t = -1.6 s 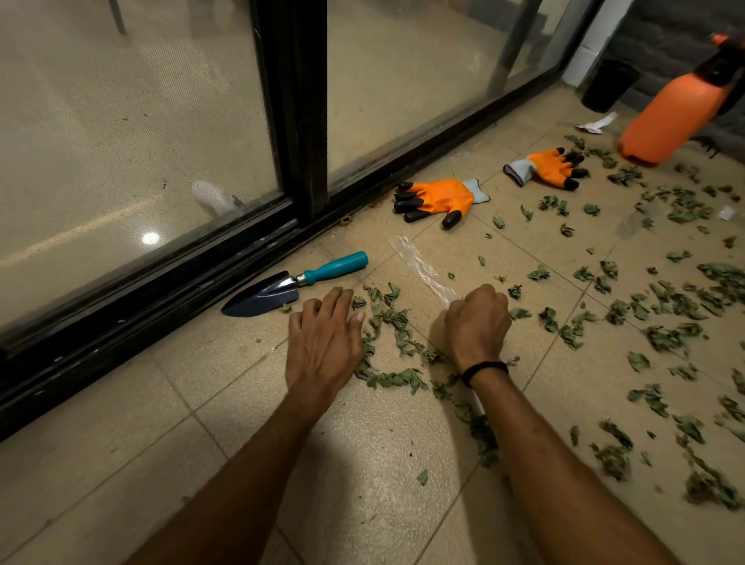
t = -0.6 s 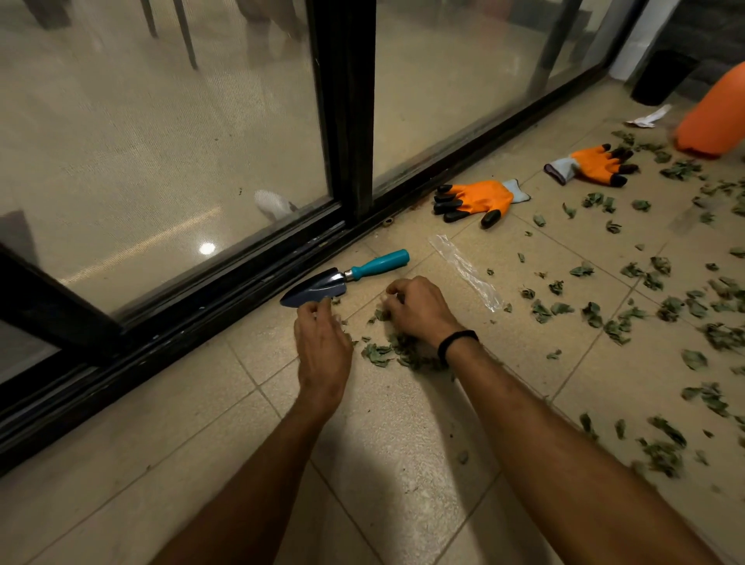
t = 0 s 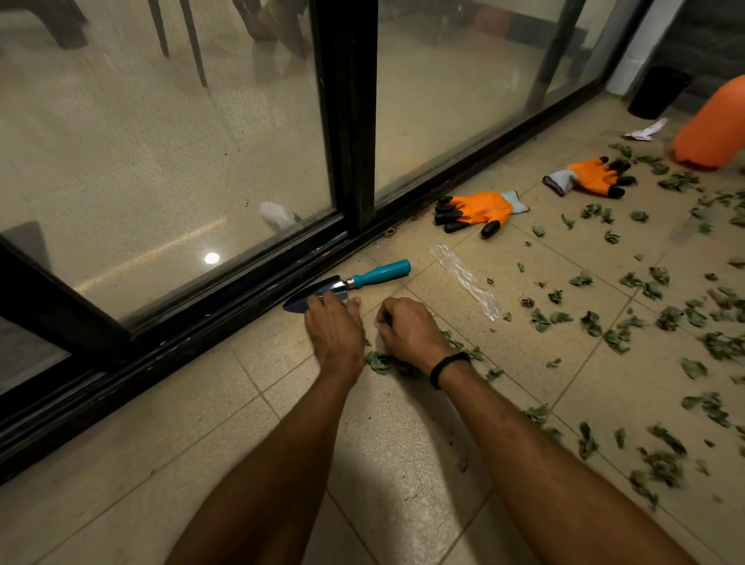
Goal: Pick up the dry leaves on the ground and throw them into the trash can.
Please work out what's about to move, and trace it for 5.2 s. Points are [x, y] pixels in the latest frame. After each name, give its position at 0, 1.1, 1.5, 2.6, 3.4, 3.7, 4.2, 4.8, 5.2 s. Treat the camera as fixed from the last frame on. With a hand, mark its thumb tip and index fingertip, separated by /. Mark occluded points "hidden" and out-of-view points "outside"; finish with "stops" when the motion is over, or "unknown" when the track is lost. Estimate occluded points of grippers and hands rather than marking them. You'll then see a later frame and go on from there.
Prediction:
bunch of dry green leaves: hidden [434, 315] [464, 324] [446, 341] [466, 331] [478, 331] [430, 333] outside hidden
bunch of dry green leaves: [384, 363] [384, 363] [384, 363] [384, 363] [384, 363] [447, 397] outside hidden hidden
left hand: [354, 297]/[335, 298] [369, 326]/[359, 328] [324, 341]/[339, 337] [350, 331]/[349, 329] [405, 328]/[400, 327] [441, 370]/[413, 358] [331, 329]/[337, 338] outside unknown
right hand: [383, 321]/[379, 319] [438, 296]/[429, 304] [459, 305]/[455, 303] [452, 322]/[444, 326] [468, 329]/[479, 325] [482, 333]/[494, 327] [434, 335]/[441, 333] outside unknown

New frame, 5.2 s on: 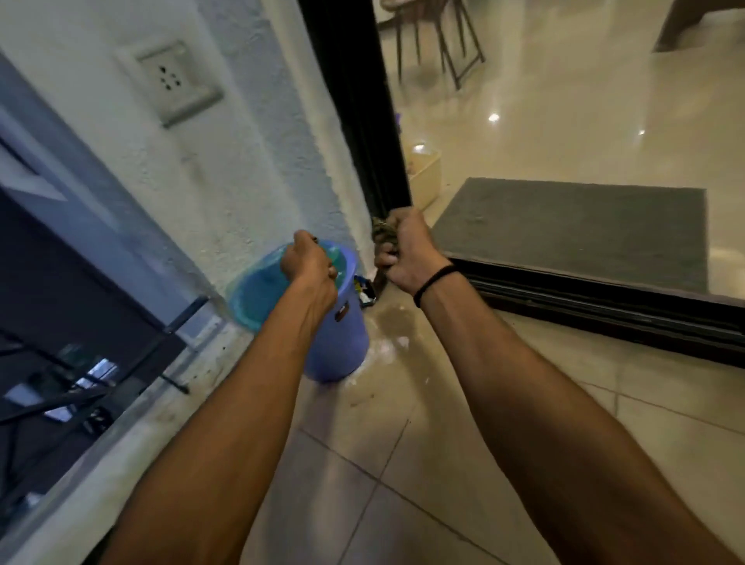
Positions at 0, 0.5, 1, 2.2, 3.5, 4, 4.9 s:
bunch of dry green leaves: [384, 232] [299, 309] hidden hidden hidden hidden hidden
left hand: [311, 244]/[315, 248] [262, 252]/[268, 258] [559, 187]/[558, 192] outside outside outside outside
right hand: [387, 230]/[389, 228] [303, 232]/[299, 251] [631, 215]/[632, 211] outside outside outside outside

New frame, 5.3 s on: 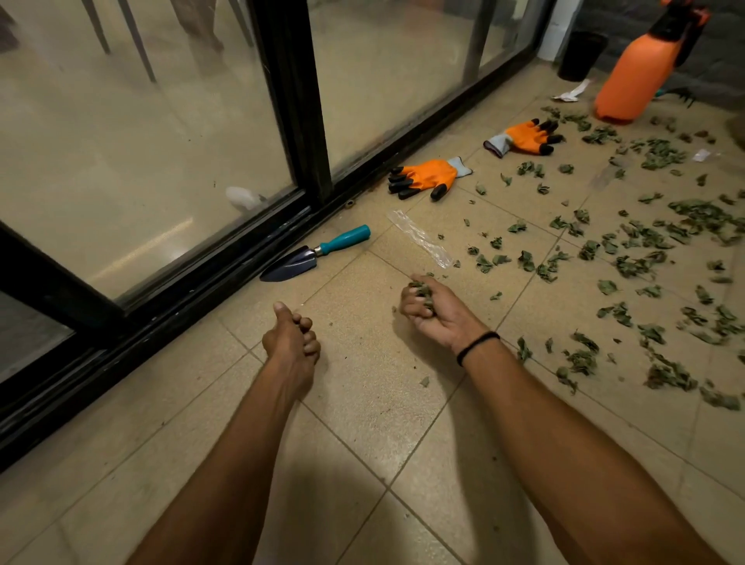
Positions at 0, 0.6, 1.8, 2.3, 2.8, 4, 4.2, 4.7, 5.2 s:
bunch of dry green leaves: [423, 294] [488, 306] [485, 338] [518, 329] [525, 353] hidden hidden hidden [452, 311]
bunch of dry green leaves: hidden hidden hidden hidden [488, 325] [486, 357] [470, 356] [422, 351] [373, 347]
left hand: [281, 301]/[302, 317] [434, 385]/[425, 379] [395, 305]/[395, 308] [431, 321]/[429, 338] [495, 331]/[471, 318] [491, 375]/[475, 355] [487, 367]/[471, 366] [442, 351]/[438, 337] [373, 345]/[368, 347]
right hand: [412, 283]/[418, 289] [484, 283]/[480, 293] [475, 327]/[492, 334] [524, 319]/[518, 327] [527, 365]/[527, 373] [515, 303]/[517, 308] [515, 295]/[512, 308] [499, 306]/[497, 319] [438, 303]/[436, 302]

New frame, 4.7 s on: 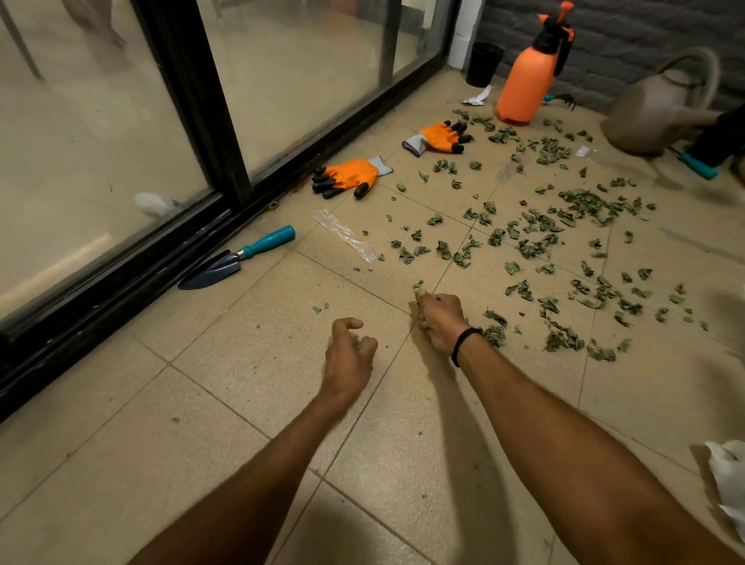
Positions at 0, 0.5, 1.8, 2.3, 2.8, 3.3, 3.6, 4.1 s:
bunch of dry green leaves: [348, 342] [298, 342] hidden hidden hidden hidden hidden hidden
left hand: [367, 339]/[363, 327] [298, 341]/[292, 343] unknown
right hand: [419, 293]/[417, 304] [359, 294]/[356, 293] unknown

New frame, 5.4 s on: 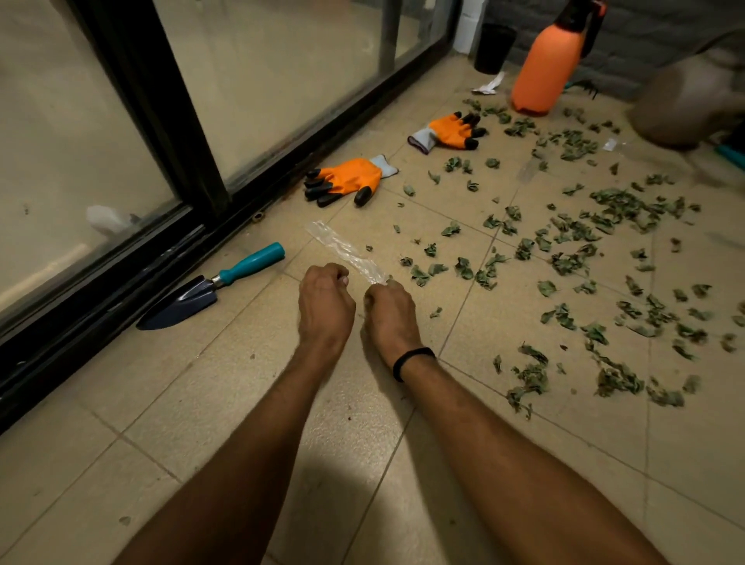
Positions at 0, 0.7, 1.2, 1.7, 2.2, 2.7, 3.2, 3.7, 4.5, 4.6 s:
small bunch of dry leaves: [424, 273] [423, 264] [438, 266] [455, 266] hidden hidden hidden hidden hidden hidden
left hand: [337, 276]/[341, 269] [364, 241]/[364, 241] [418, 259]/[421, 260] [405, 299]/[406, 302] [335, 319]/[346, 313] [386, 312]/[384, 316] [343, 294]/[348, 301] [354, 286]/[364, 297] [373, 298]/[370, 299] [366, 301]/[363, 298]
right hand: [375, 301]/[369, 306] [421, 277]/[414, 276] [422, 280]/[428, 266] [460, 275]/[451, 272] [415, 266]/[420, 272] [436, 304]/[448, 311] [478, 276]/[483, 285] [457, 327]/[461, 333] [457, 341]/[447, 344] [459, 342]/[445, 345]

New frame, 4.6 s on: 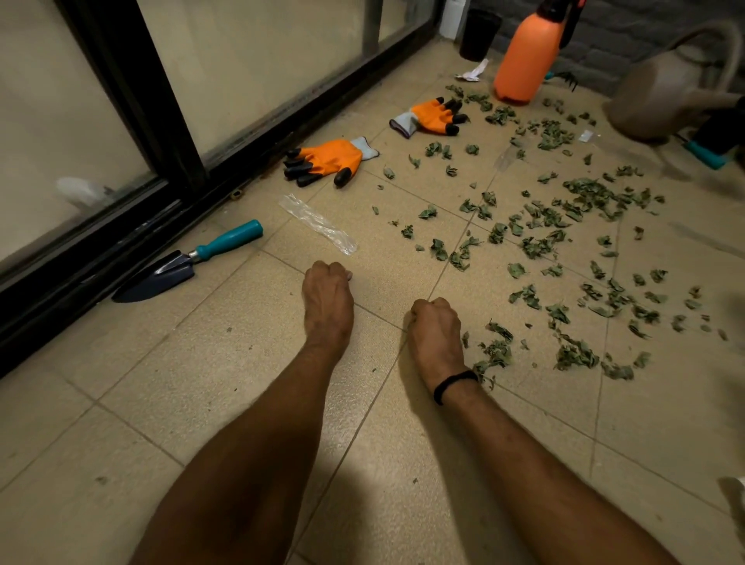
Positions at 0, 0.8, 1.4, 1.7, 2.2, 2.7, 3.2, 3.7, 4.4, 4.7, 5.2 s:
clump of dry green leaves: [496, 353] [496, 353] [496, 353] [496, 353] [496, 353] [496, 353] [496, 353] [496, 353] [493, 354] [516, 372] [570, 355]
left hand: [342, 278]/[339, 276] outside unknown
right hand: [429, 318]/[416, 321] outside unknown

